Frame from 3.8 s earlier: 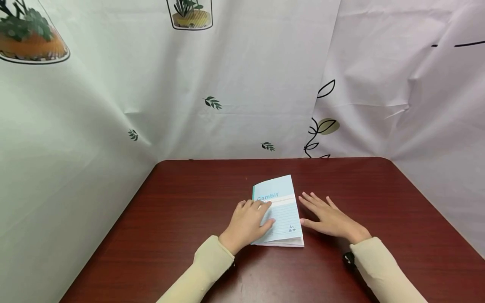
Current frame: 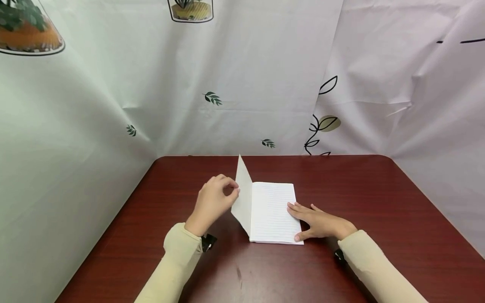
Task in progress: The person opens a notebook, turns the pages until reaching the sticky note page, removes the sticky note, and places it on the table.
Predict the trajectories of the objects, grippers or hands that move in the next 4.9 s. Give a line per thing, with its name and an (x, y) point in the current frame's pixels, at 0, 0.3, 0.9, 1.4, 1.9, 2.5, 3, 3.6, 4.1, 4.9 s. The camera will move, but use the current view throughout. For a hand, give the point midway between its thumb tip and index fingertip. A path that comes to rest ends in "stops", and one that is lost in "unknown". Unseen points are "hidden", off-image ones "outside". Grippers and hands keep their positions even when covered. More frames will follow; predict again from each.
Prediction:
light blue lined notebook: (264, 210) (258, 210) (252, 211) (252, 211) (253, 211) (254, 210) (256, 209) (257, 208) (256, 209) (253, 209)
left hand: (234, 191) (220, 187) (207, 198) (206, 203) (207, 204) (235, 205) (271, 232) (273, 233) (264, 226) (223, 199)

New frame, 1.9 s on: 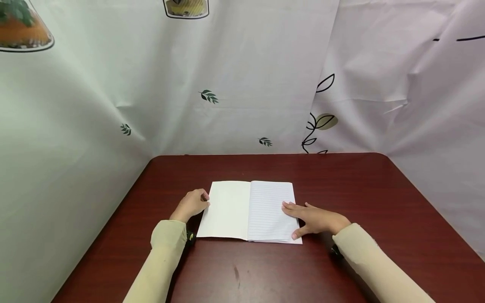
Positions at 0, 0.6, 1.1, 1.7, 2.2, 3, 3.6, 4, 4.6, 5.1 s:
left hand: (204, 204) (232, 205) (269, 231) (271, 232) (262, 226) (221, 199) (206, 202) (199, 212) (198, 223) (199, 221)

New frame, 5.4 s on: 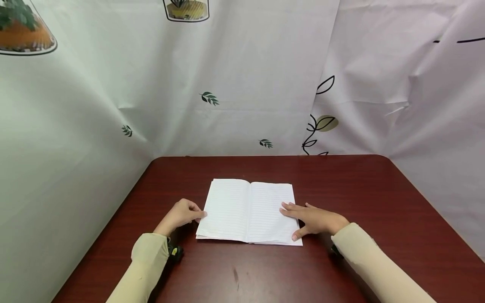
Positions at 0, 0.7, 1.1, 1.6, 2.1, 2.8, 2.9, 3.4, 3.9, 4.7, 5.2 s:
left hand: (198, 219) (202, 204) (243, 217) (271, 237) (266, 232) (245, 216) (239, 210) (213, 202) (204, 205) (199, 215) (199, 216)

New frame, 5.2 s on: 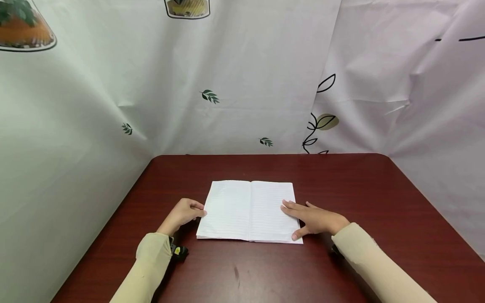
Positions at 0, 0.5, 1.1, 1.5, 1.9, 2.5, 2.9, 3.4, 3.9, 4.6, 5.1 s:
left hand: (200, 214) (199, 210) (198, 203) (203, 195) (232, 204) (269, 229) (275, 236) (275, 237) (274, 234) (262, 218) (246, 202)

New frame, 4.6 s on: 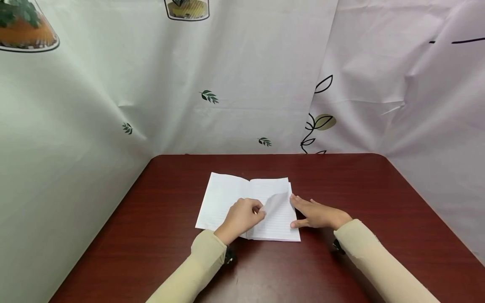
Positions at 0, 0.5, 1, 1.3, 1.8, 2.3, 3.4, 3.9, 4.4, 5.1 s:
left hand: (260, 216) (245, 201) (230, 195) (217, 199) (203, 210) (198, 218) (199, 221) (198, 221) (196, 215) (213, 204)

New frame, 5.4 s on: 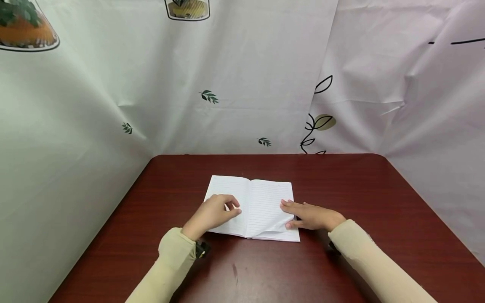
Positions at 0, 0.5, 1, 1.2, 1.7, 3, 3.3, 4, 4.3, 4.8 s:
left hand: (235, 213) (263, 225) (270, 231) (269, 230) (267, 226) (261, 216) (250, 211) (231, 193) (220, 194) (208, 202)

